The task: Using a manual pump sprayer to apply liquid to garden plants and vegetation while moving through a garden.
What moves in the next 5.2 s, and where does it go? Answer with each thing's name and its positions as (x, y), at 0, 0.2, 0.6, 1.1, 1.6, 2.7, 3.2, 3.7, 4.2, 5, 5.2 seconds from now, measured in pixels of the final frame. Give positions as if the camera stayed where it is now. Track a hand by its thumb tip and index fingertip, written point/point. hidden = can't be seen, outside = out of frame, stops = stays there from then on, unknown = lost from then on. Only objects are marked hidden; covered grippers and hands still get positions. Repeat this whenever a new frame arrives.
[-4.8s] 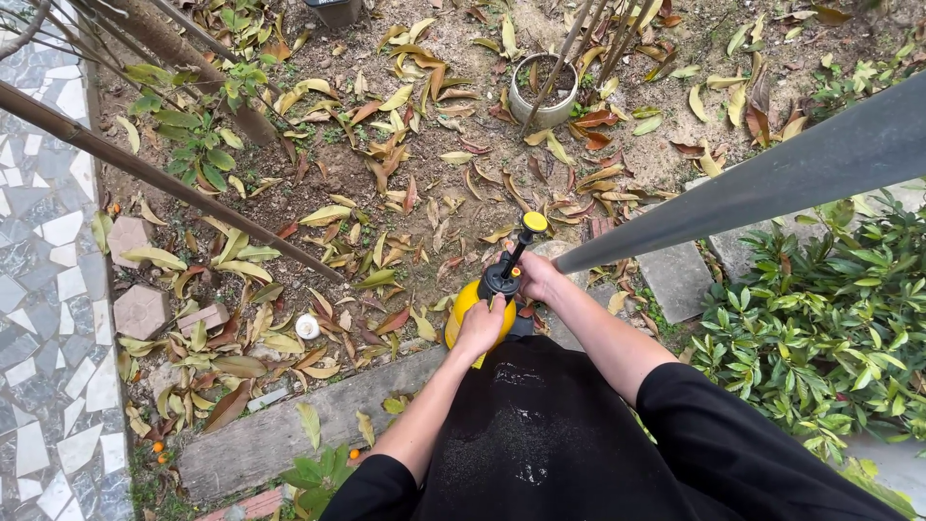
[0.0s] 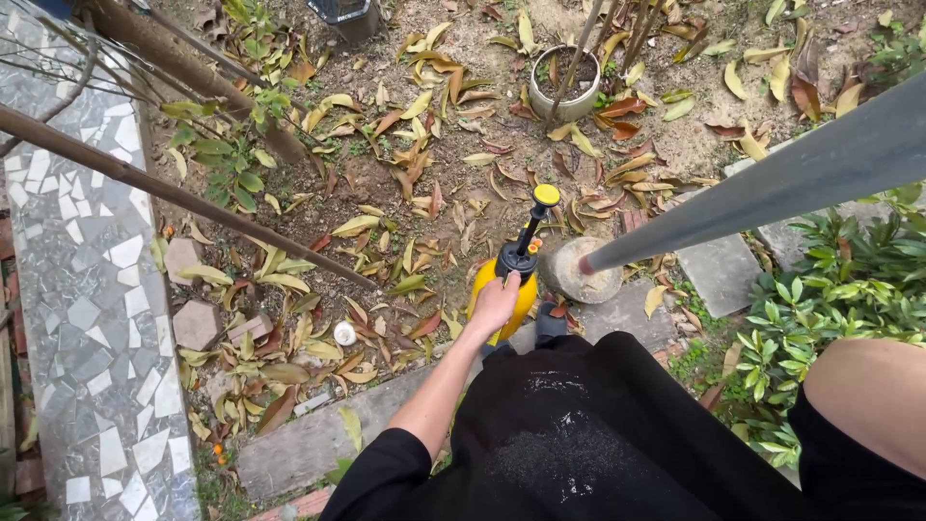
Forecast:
yellow pump sprayer with black top: (509, 275) (506, 277) (505, 277) (503, 290) (499, 295) (452, 347) (382, 380) (318, 399) (156, 497) outside outside
left hand: (525, 277)/(515, 291) (516, 275)/(512, 295) (510, 283)/(512, 310) (503, 294)/(505, 321) (516, 302)/(505, 322) (473, 358)/(464, 349) (417, 381)/(414, 384) (344, 398)/(352, 403) (187, 490)/(198, 491) outside outside

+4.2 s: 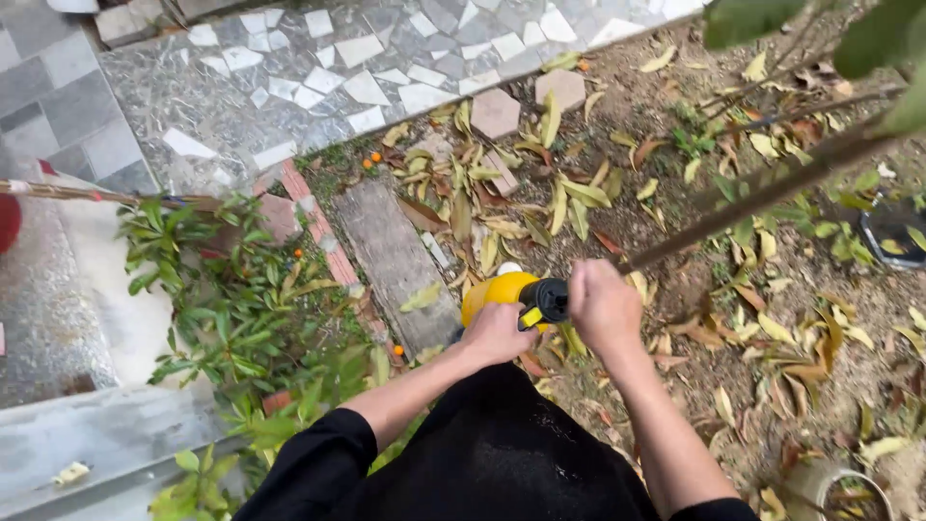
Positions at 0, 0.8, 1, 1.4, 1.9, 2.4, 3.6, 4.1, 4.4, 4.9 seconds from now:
yellow pump sprayer with black top: (524, 300) (313, 49) outside outside outside outside outside outside outside outside
left hand: (539, 336)/(525, 333) (343, 89)/(333, 99) outside/(313, 3) outside outside outside outside outside outside outside
right hand: (578, 272)/(583, 286) outside outside outside outside outside outside outside outside outside

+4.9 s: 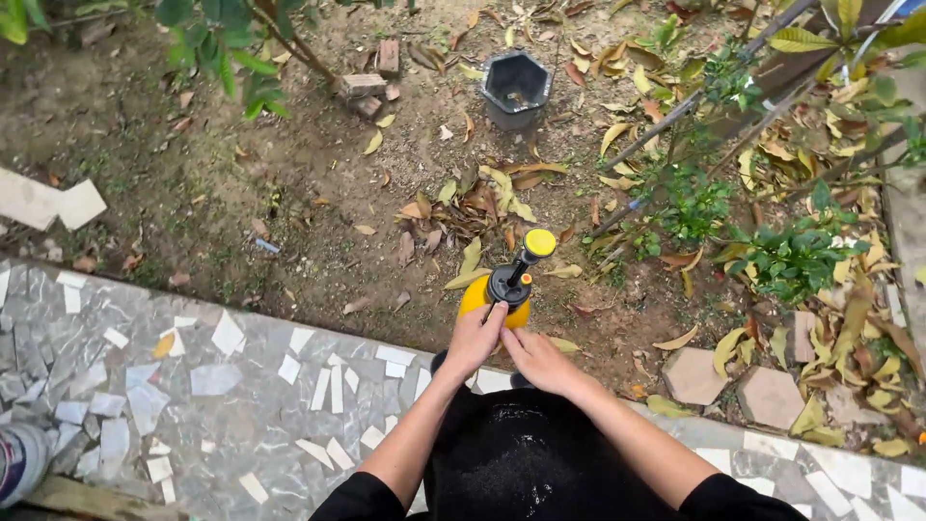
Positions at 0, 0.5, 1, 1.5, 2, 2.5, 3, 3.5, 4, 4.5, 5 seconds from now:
yellow pump sprayer with black top: (502, 294) (481, 273) (518, 290) (551, 300) (524, 241) (494, 243) (498, 250) (494, 255) (483, 251) (472, 237) (471, 248)
left hand: (504, 303)/(502, 331) (492, 281)/(490, 307) (539, 293)/(531, 315) (486, 330)/(476, 340) (462, 313)/(453, 327) (442, 314)/(435, 327) (441, 320)/(435, 333) (442, 321)/(437, 333) (452, 283)/(448, 272) (488, 293)/(445, 226) (489, 304)/(447, 235)
right hand: (502, 330)/(502, 349) (476, 281)/(468, 297) (524, 280)/(505, 305) (556, 298)/(552, 330) (545, 260)/(538, 288) (517, 257)/(511, 287) (519, 262)/(512, 294) (513, 263)/(508, 296) (500, 258)/(494, 289) (484, 251)/(478, 282) (479, 264)/(476, 293)

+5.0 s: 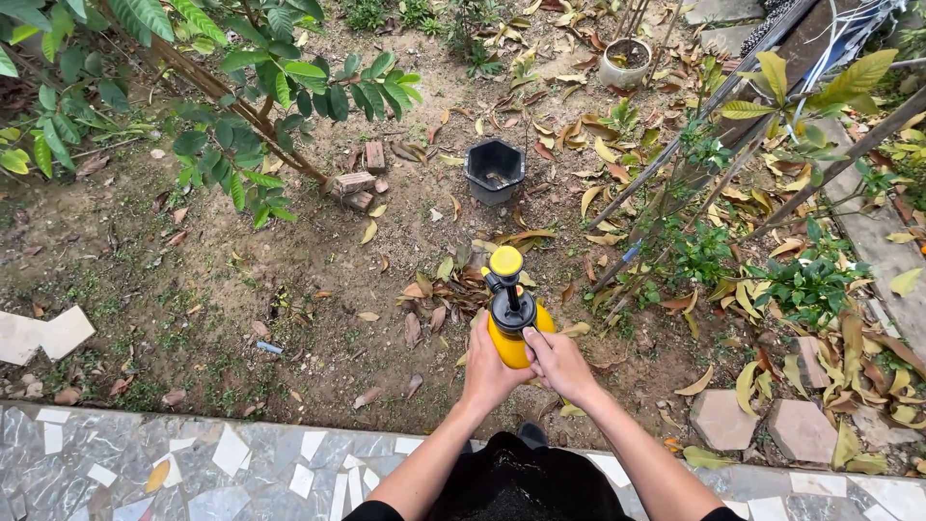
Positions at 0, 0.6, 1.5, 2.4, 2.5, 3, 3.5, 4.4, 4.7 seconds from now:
yellow pump sprayer with black top: (515, 318) (533, 329) (515, 338) (408, 344) (412, 340) (432, 349) (425, 380) (235, 390) (184, 399)
left hand: (540, 371)/(488, 310) (560, 382)/(508, 321) (545, 383)/(491, 330) (429, 387)/(392, 332) (432, 387)/(395, 332) (453, 394)/(415, 339) (440, 405)/(411, 365) (226, 431)/(237, 438) (203, 455)/(202, 467)
right hand: (528, 332)/(529, 362) (547, 344)/(551, 372) (525, 351)/(533, 378) (416, 357)/(419, 384) (419, 358)/(423, 384) (434, 357)/(439, 387) (432, 352)/(439, 395) (245, 366)/(246, 407) (192, 372)/(187, 411)

